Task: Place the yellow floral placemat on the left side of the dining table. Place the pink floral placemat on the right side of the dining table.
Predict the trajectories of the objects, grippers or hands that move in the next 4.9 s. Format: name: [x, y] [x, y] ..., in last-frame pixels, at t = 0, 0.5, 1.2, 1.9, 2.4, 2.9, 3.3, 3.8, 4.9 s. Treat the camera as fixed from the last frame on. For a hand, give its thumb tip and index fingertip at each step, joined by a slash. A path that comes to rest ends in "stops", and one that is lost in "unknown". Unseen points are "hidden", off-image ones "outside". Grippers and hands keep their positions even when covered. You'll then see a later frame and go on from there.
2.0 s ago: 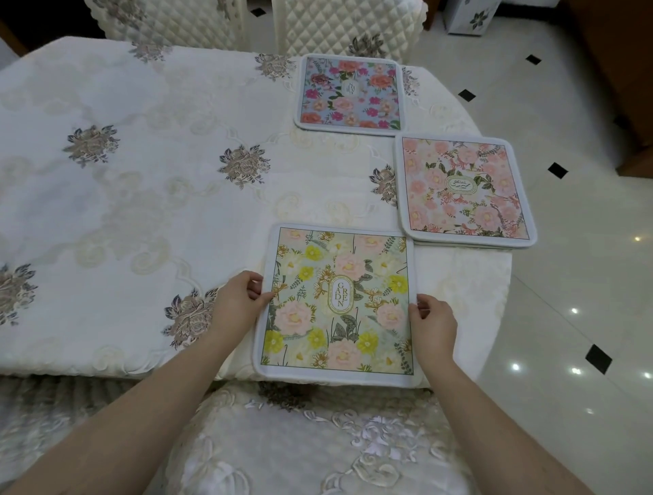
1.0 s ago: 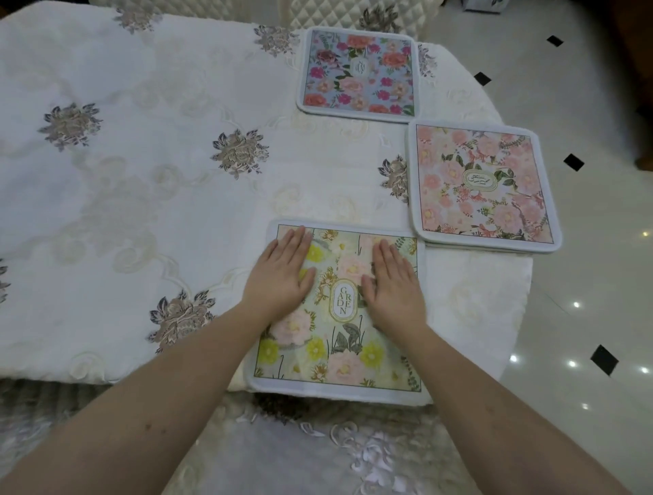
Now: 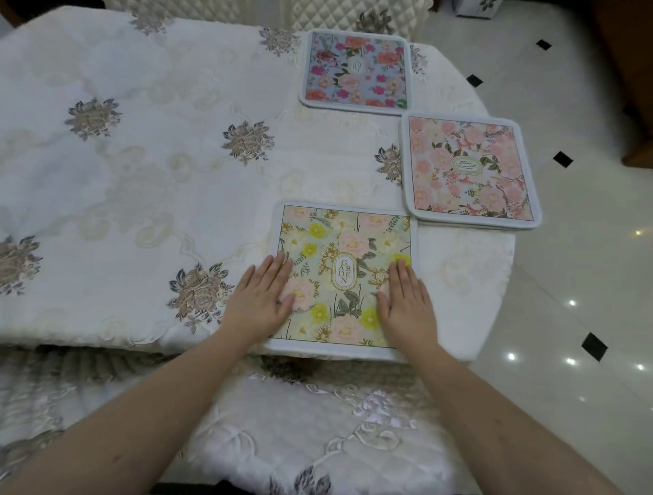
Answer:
left hand: [292, 292]/[288, 259] [314, 280]/[313, 244] [459, 310]/[448, 253] [623, 345]/[585, 281] outside/[624, 265] outside outside outside/[643, 150] [592, 116]/[553, 106]
right hand: [382, 292]/[395, 266] [398, 301]/[406, 274] [517, 336]/[516, 298] [647, 369]/[631, 330] outside outside outside outside [622, 91]/[591, 78]

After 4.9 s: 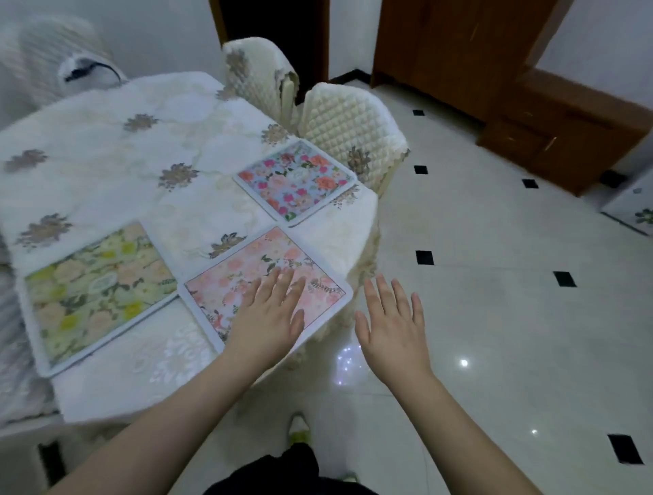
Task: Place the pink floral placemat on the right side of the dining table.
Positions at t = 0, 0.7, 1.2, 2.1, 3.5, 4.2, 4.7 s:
pink floral placemat: [265, 291] [265, 291] [265, 291] [265, 288] [302, 235] [468, 216] [512, 198]
left hand: [300, 307]/[297, 277] [239, 290]/[230, 279] [245, 290]/[224, 280] [235, 314]/[216, 304] [240, 240]/[240, 231] [408, 202]/[404, 199] [453, 183]/[452, 179]
right hand: [364, 313]/[371, 285] [290, 267]/[291, 248] [294, 269]/[288, 253] [296, 270]/[298, 249] [363, 219]/[362, 203] [539, 231]/[538, 218] [580, 216]/[581, 206]

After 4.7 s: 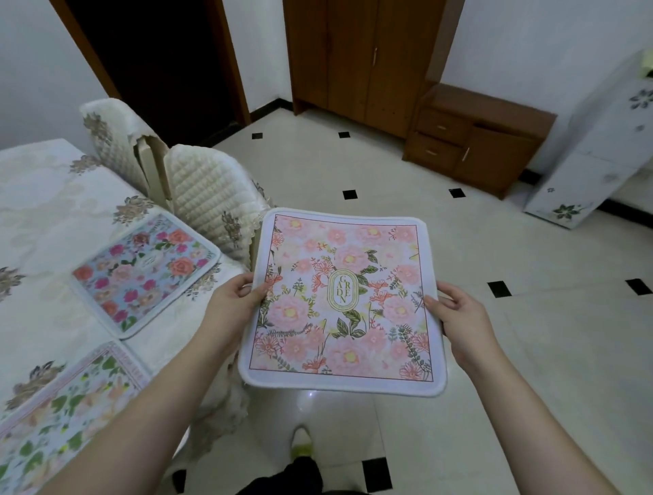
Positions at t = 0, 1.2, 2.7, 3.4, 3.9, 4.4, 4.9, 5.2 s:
pink floral placemat: [343, 290] [367, 154] [285, 81] [223, 68] [183, 65] [152, 56] [107, 59] [83, 59]
left hand: [270, 283]/[270, 277] [318, 152]/[318, 151] [249, 87]/[249, 88] [191, 80]/[186, 77] [153, 75]/[146, 75] [126, 65]/[119, 65] [81, 66]/[74, 68] [55, 66]/[49, 67]
right hand: [424, 300]/[426, 284] [423, 156]/[423, 149] [321, 73]/[318, 67] [253, 56]/[249, 51] [210, 52]/[206, 49] [173, 44]/[167, 39] [129, 46]/[124, 45] [104, 46]/[100, 46]

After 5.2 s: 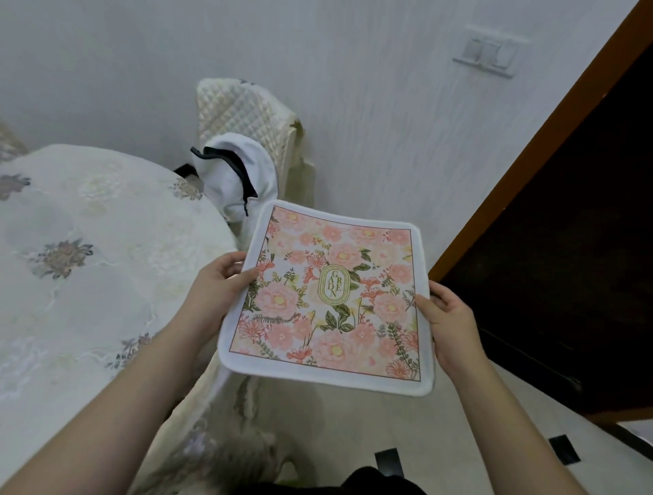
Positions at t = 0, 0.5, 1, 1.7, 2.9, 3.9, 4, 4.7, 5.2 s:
pink floral placemat: [334, 285] [329, 225] [274, 212] [198, 214] [108, 318] [61, 353] [62, 353] [61, 353] [57, 350]
left hand: [259, 268]/[259, 257] [263, 224]/[260, 219] [214, 222]/[206, 220] [141, 238]/[130, 240] [20, 372]/outside outside outside outside [81, 359]/[47, 384]
right hand: [413, 296]/[418, 282] [389, 219]/[390, 207] [326, 193]/[323, 186] [245, 182]/[239, 177] [160, 263]/[149, 262] [121, 292]/[132, 293] stops

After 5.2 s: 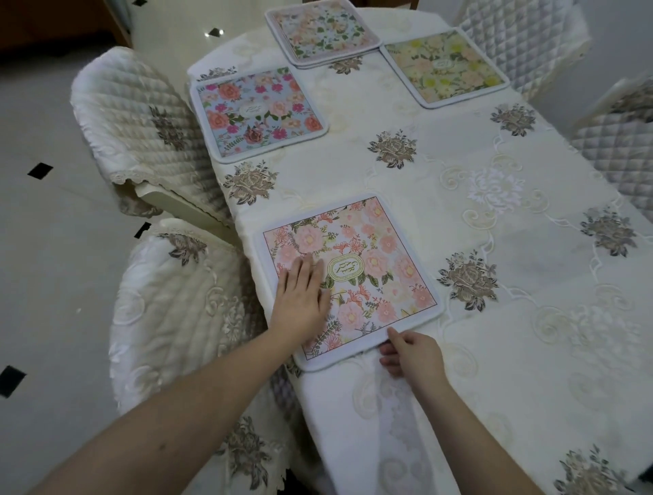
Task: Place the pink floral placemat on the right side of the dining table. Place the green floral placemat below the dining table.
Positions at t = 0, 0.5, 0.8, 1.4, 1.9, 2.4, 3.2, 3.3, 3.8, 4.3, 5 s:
left hand: [326, 286]/[318, 259] [336, 303]/[322, 276] [340, 309]/[328, 284] [314, 278]/[295, 255] [315, 241]/[303, 223] [281, 247]/[255, 228] [315, 324]/[294, 277] [314, 344]/[293, 288] [277, 446]/[260, 335] outside/[169, 420] unknown
right hand: [390, 330]/[386, 350] [393, 302]/[387, 306] [361, 294]/[360, 271] [373, 250]/[373, 225] [325, 234]/[322, 211] [372, 217]/[376, 196] [360, 318]/[360, 283] [364, 347]/[363, 299] [360, 453]/[360, 353] outside/[313, 407] outside

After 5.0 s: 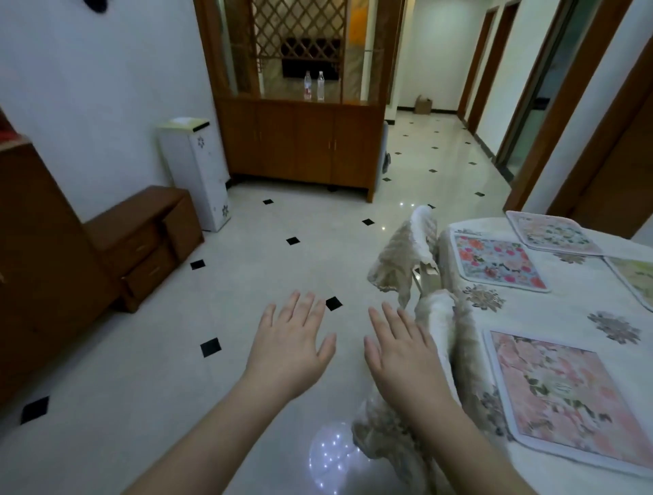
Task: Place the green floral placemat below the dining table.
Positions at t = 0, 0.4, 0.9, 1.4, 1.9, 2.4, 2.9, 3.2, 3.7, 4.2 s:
left hand: [332, 333]/[322, 291] [251, 301]/[252, 270] [298, 241]/[293, 229] [315, 204]/[309, 198] [302, 167]/[305, 163] [343, 152]/[345, 151] [367, 141]/[369, 141] [374, 129]/[379, 131] [414, 128]/[421, 133] [470, 134]/[479, 142]
right hand: [369, 340]/[374, 324] [303, 313]/[314, 303] [333, 253]/[339, 251] [334, 218]/[339, 221] [321, 174]/[330, 177] [358, 163]/[363, 169] [378, 155]/[383, 161] [383, 135]/[392, 140] [422, 137]/[432, 139] [475, 143]/[487, 149]

